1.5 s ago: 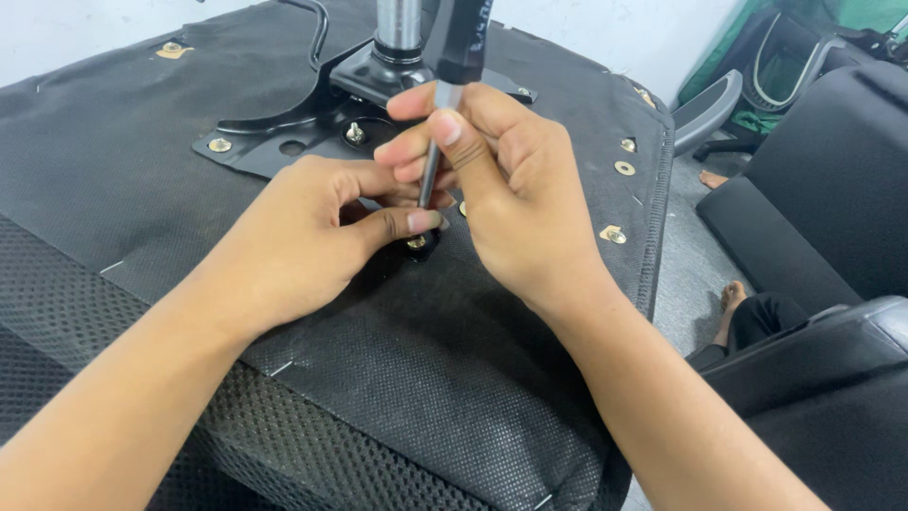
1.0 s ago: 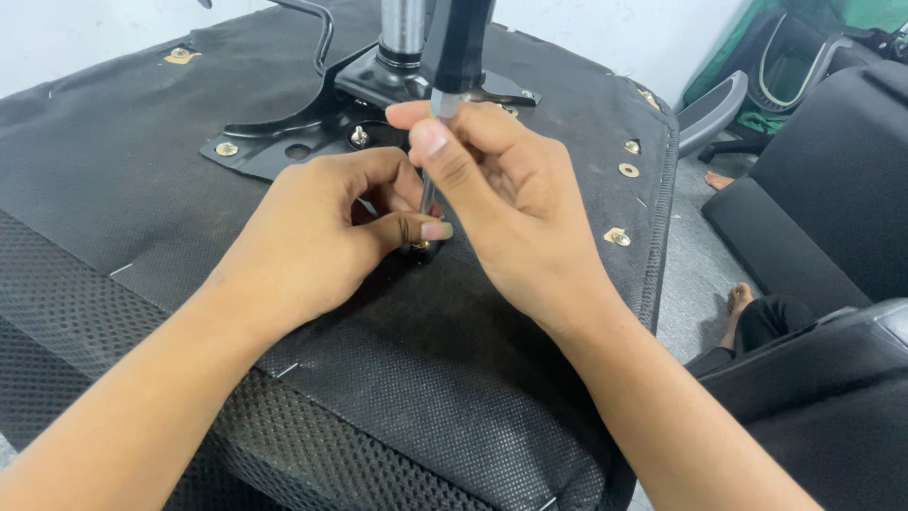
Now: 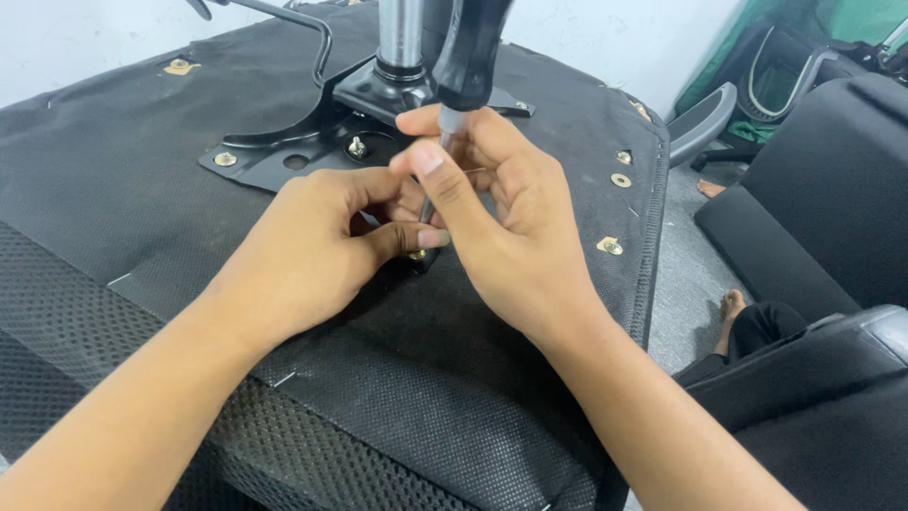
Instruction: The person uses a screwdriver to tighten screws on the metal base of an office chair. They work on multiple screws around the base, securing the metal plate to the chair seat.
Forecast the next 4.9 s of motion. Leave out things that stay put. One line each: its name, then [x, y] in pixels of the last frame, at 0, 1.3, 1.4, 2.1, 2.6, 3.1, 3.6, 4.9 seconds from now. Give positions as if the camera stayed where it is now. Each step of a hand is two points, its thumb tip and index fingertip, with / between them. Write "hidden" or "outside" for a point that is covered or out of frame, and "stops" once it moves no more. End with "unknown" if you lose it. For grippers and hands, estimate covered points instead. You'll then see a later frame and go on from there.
black-handled screwdriver: [458, 97] [446, 99] [435, 103] [463, 96] [451, 94] [442, 100] stops
left hand: [427, 236]/[418, 224] [431, 238]/[410, 229] [434, 237]/[414, 218] [437, 243]/[399, 242] [424, 231]/[401, 232] [443, 232]/[401, 232] [437, 234]/[419, 238] [429, 244]/[393, 243]
right hand: [428, 154]/[407, 131] [405, 166]/[406, 165] [404, 168]/[403, 172] [427, 163]/[411, 163] [417, 156]/[415, 124] [414, 158]/[413, 144] [432, 149]/[402, 138] [412, 160]/[407, 164]

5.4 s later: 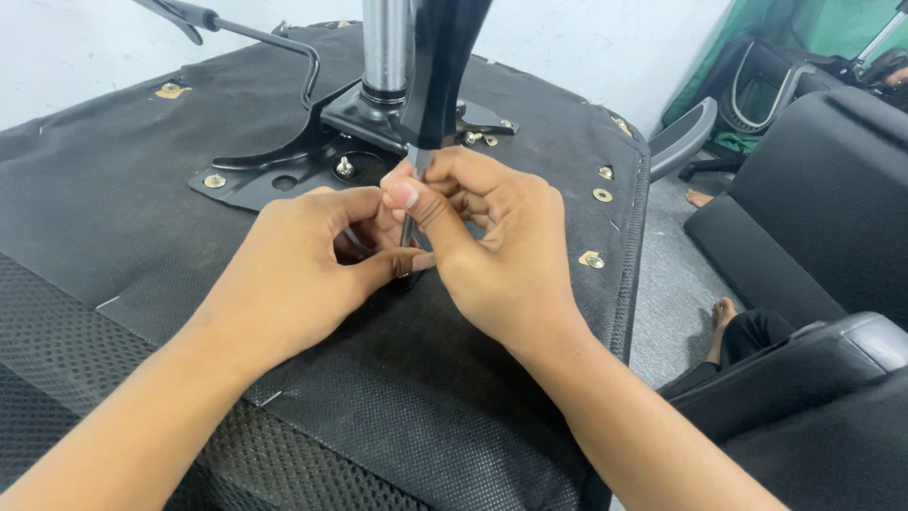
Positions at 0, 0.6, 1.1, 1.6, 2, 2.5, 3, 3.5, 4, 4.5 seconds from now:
black-handled screwdriver: [427, 116] [446, 120] [454, 126] [451, 123] [445, 121] [424, 124] [446, 123] [446, 121] [424, 121] [434, 116]
left hand: [419, 260]/[381, 251] [431, 247]/[385, 263] [425, 252]/[380, 258] [404, 243]/[413, 238] [413, 240]/[390, 233] [428, 251]/[392, 234] [412, 252]/[407, 245] [425, 244]/[404, 223] [420, 256]/[395, 220] [416, 247]/[392, 250]
right hand: [398, 186]/[394, 186] [412, 149]/[423, 125] [414, 151]/[442, 95] [427, 152]/[430, 91] [395, 185]/[407, 160] [392, 188]/[394, 187] [418, 170]/[391, 162] [395, 191]/[393, 179] [398, 194]/[398, 186] [404, 191]/[396, 186]

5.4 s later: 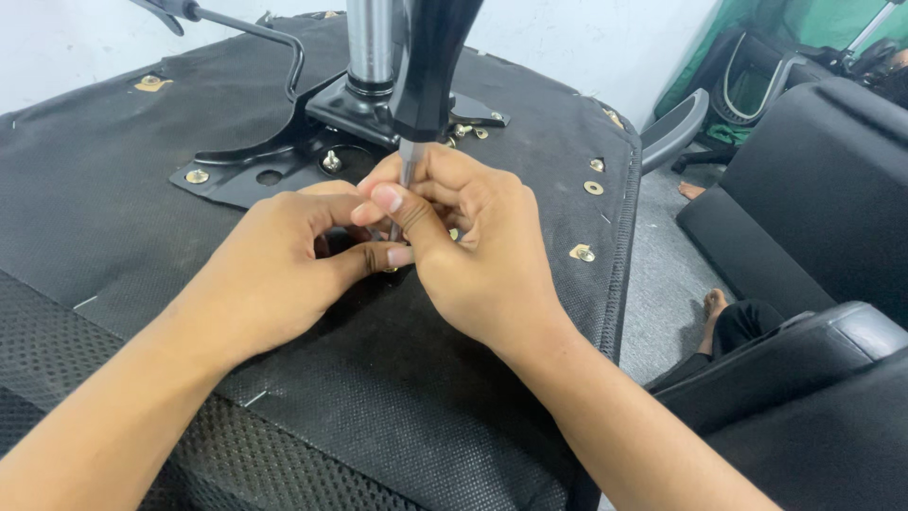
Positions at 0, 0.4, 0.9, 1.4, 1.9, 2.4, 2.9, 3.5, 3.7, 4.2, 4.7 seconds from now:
black-handled screwdriver: [420, 114] [405, 103] [395, 97] [425, 95] [404, 91] [430, 93] [436, 98] [426, 97] [417, 99] [422, 95] [412, 100]
left hand: [403, 259]/[393, 240] [407, 254]/[385, 229] [403, 259]/[359, 253] [409, 269]/[356, 264] [400, 254]/[396, 237] [399, 261]/[385, 245] [402, 266]/[385, 239] [404, 254]/[377, 254] [400, 260]/[371, 252] [403, 255]/[393, 250] [402, 259]/[395, 239]
right hand: [384, 189]/[373, 192] [379, 182]/[357, 189] [368, 191]/[393, 178] [388, 182]/[390, 180] [395, 180]/[362, 162] [382, 174]/[399, 169] [395, 165]/[383, 171] [375, 181]/[382, 174] [375, 189]/[392, 180] [394, 179]/[370, 164] [377, 185]/[374, 169]

